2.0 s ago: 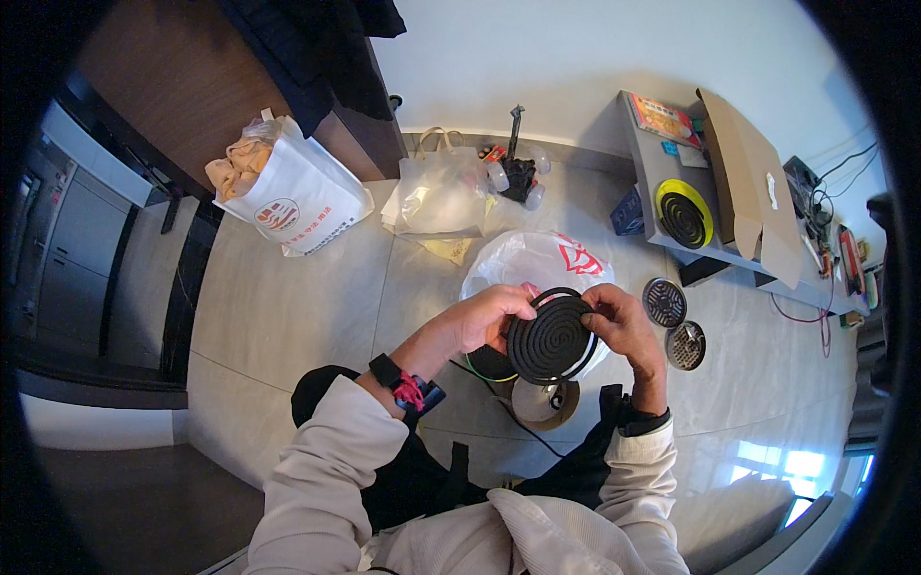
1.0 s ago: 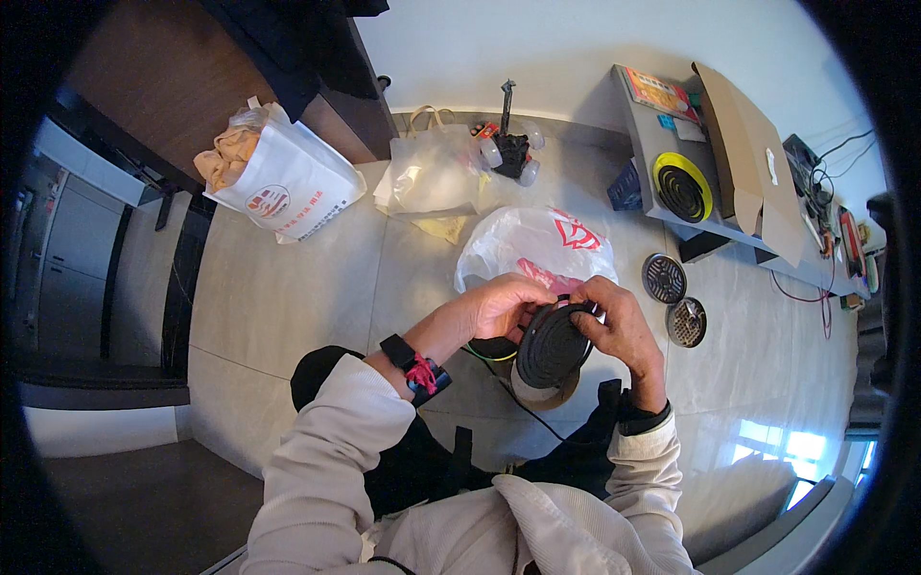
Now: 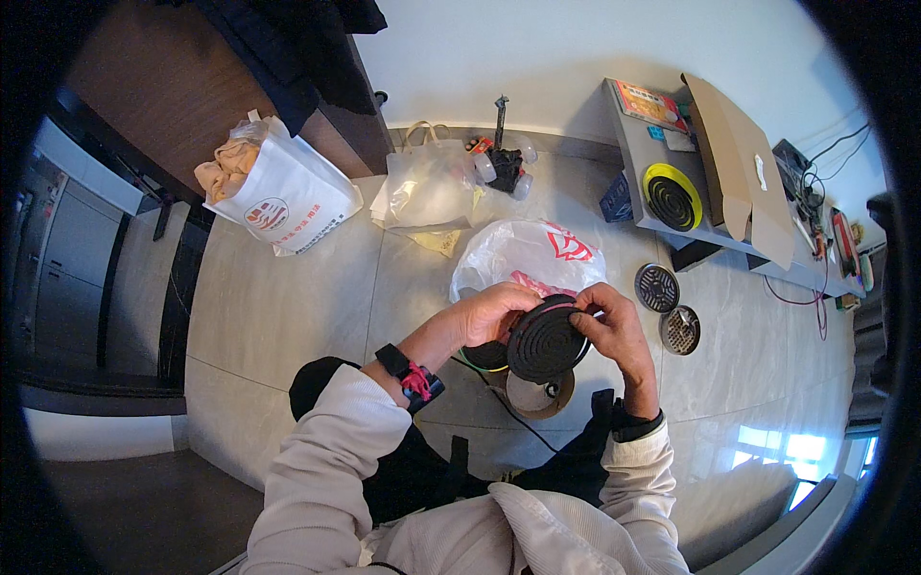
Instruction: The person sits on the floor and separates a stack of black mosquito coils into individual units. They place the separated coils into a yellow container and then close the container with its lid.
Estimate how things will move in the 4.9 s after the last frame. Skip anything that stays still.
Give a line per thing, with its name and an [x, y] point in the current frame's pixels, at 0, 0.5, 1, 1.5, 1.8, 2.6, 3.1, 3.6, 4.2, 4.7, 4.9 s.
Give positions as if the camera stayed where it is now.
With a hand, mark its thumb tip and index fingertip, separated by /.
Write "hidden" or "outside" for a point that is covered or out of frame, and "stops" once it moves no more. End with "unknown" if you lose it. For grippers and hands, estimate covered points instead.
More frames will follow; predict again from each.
black double spiral mosquito coil: [548, 341] [554, 340] [549, 339] [546, 344] [540, 349] [541, 346] [551, 336] [559, 330] [548, 328] [553, 296] [551, 292]
left hand: [541, 304]/[553, 311] [541, 302]/[555, 308] [549, 302]/[562, 303] [549, 309]/[560, 306] [551, 308]/[562, 304] [544, 305]/[557, 294] [540, 306]/[556, 285] [542, 311]/[555, 302] [537, 288]/[553, 280] [533, 299]/[544, 286] [531, 296]/[539, 281]
right hand: [576, 319]/[581, 310] [575, 315]/[579, 301] [572, 318]/[575, 305] [569, 324]/[571, 308] [564, 333]/[568, 315] [562, 331]/[558, 311] [570, 324]/[565, 304] [575, 317]/[574, 299] [571, 314]/[572, 300] [579, 294]/[583, 284] [575, 294]/[580, 283]

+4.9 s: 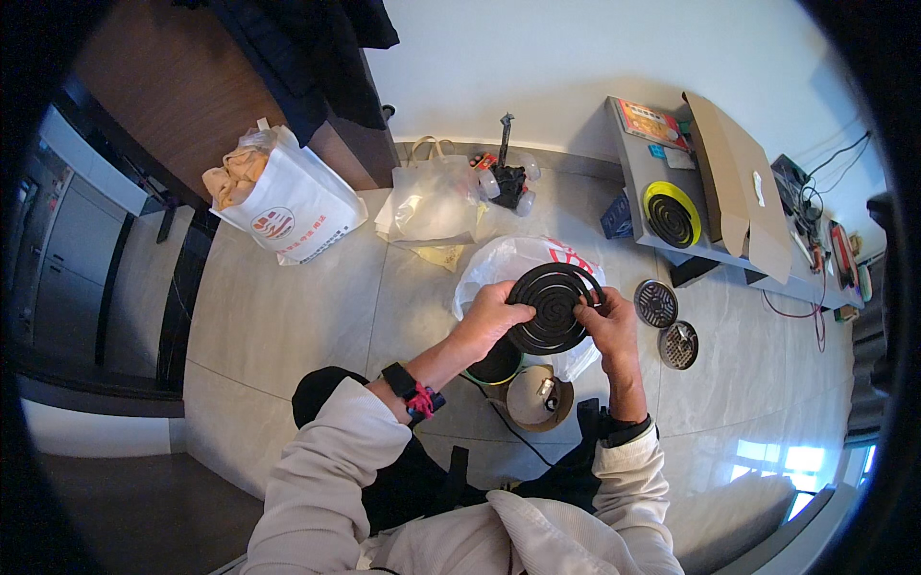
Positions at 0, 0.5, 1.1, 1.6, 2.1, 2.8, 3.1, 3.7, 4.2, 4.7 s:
black double spiral mosquito coil: [553, 308] [552, 315] [560, 323] [552, 332] [548, 351] [548, 359] [560, 362] [593, 330] [575, 303] [589, 316]
left hand: [533, 311]/[541, 296] [534, 313]/[533, 298] [538, 309]/[547, 310] [528, 288]/[544, 301] [534, 327]/[556, 326] [545, 335]/[561, 336] [564, 337]/[580, 330] [581, 299]/[585, 307] [548, 295]/[555, 293] [561, 299]/[573, 281]
right hand: [576, 309]/[581, 298] [584, 313]/[587, 311] [585, 313]/[584, 311] [577, 318]/[577, 315] [576, 338]/[567, 327] [574, 344]/[569, 330] [586, 346]/[578, 330] [615, 317]/[613, 317] [599, 303]/[598, 302] [612, 322]/[617, 321]

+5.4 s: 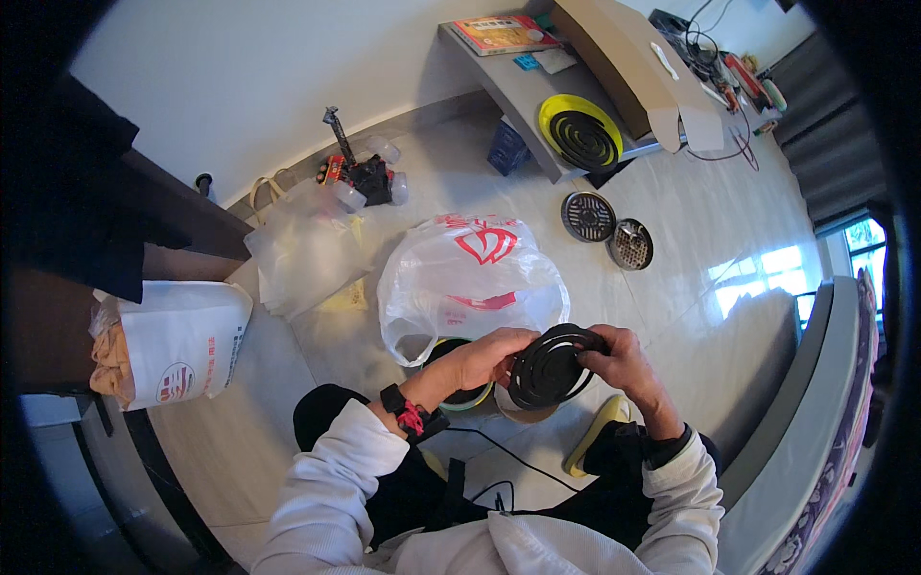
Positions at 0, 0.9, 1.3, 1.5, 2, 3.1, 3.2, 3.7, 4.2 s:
black double spiral mosquito coil: [553, 365] [550, 393] [549, 394] [551, 389] [554, 385] [558, 341] [560, 342] [552, 370] [544, 387]
left hand: [531, 333]/[550, 348] [540, 381]/[558, 365] [537, 380]/[565, 345] [541, 379]/[571, 334] [540, 379]/[564, 332] [538, 338]/[536, 320] [543, 343]/[543, 319] [537, 332]/[553, 353] [533, 376]/[548, 373]
right hand: [583, 359]/[578, 347] [576, 381]/[565, 364] [576, 380]/[565, 362] [575, 378]/[566, 361] [578, 369]/[572, 352] [590, 338]/[590, 329] [589, 340]/[590, 329] [582, 358]/[579, 347] [568, 373]/[562, 357]

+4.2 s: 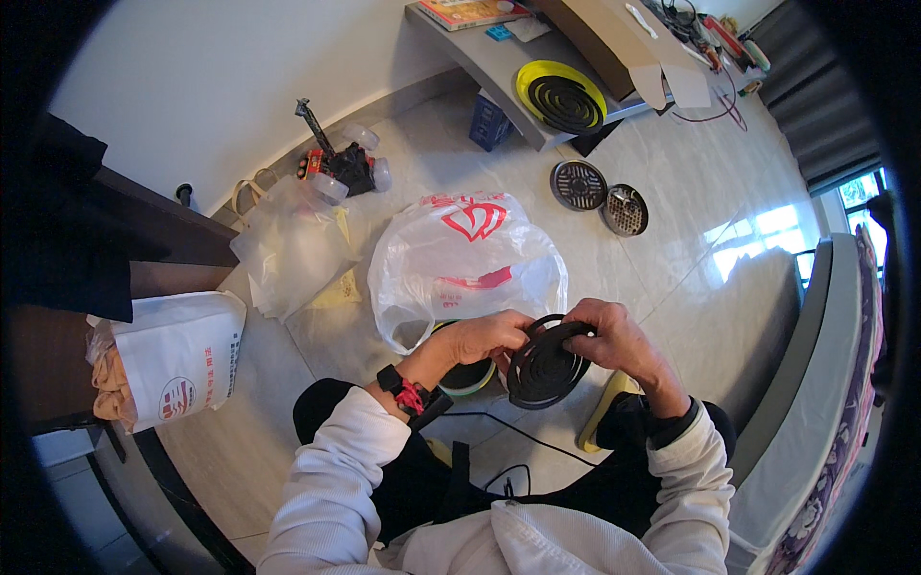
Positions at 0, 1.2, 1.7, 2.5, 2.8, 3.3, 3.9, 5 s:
black double spiral mosquito coil: [548, 362] [544, 359] [549, 356] [545, 360] [549, 349] [557, 298] [557, 303] [544, 310]
left hand: [536, 352]/[551, 347] [532, 348]/[544, 345] [535, 348]/[547, 338] [531, 351]/[543, 342] [529, 332]/[542, 327] [529, 313]/[539, 293] [526, 309]/[535, 282] [503, 285]/[521, 295]
right hand: [572, 346]/[564, 329] [566, 347]/[563, 332] [572, 339]/[569, 323] [570, 343]/[562, 329] [574, 335]/[570, 323] [582, 294]/[583, 289] [580, 296]/[578, 291] [571, 303]/[567, 294]

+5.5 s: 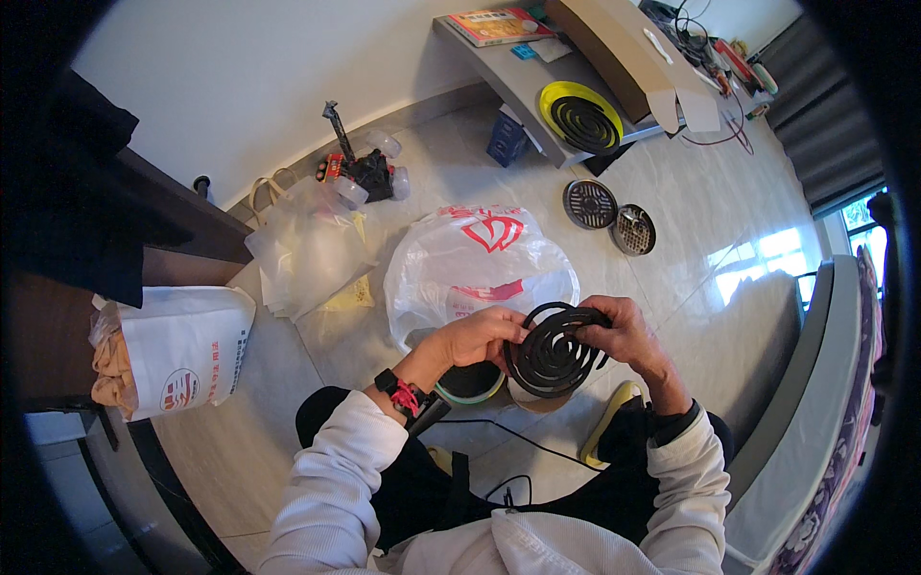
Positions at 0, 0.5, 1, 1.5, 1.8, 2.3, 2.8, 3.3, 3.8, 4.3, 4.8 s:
black double spiral mosquito coil: [553, 349] [546, 355] [545, 352] [536, 373] [533, 372] [553, 309] [546, 314] [543, 313] [541, 313] [542, 323] [547, 331]
left hand: [523, 336]/[540, 339] [534, 344]/[542, 350] [534, 341]/[541, 343] [540, 361]/[544, 357] [537, 348]/[545, 350] [535, 316]/[530, 271] [528, 321]/[527, 294] [528, 319]/[530, 298] [522, 317]/[521, 296] [526, 322]/[526, 296] [507, 285]/[534, 306]
right hand: [577, 336]/[574, 327] [576, 349]/[567, 336] [573, 350]/[562, 335] [563, 370]/[548, 353] [556, 364]/[547, 348] [571, 310]/[570, 301] [560, 318]/[552, 308] [558, 321]/[551, 311] [555, 324]/[547, 313] [553, 329]/[546, 322] [563, 336]/[553, 325]

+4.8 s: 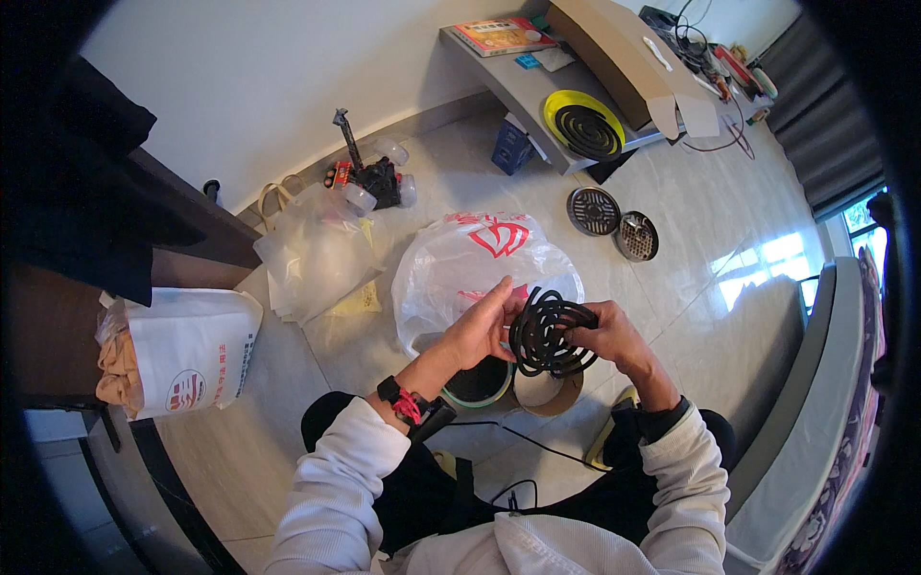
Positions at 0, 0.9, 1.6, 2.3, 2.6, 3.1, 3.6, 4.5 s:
black double spiral mosquito coil: [553, 333] [531, 358] [532, 323] [538, 330] [537, 326] [537, 321] [551, 323] [553, 325]
left hand: [513, 288]/[539, 310] [528, 342]/[535, 336] [518, 311]/[524, 305] [519, 321]/[527, 309] [519, 314]/[526, 310] [516, 304]/[526, 301] [510, 283]/[546, 298] [531, 322]/[536, 306]
right hand: [568, 338]/[558, 328] [563, 369]/[552, 362] [568, 341]/[558, 324] [565, 349]/[555, 336] [571, 345]/[561, 332] [576, 338]/[563, 320] [577, 320]/[574, 314] [577, 320]/[567, 314]

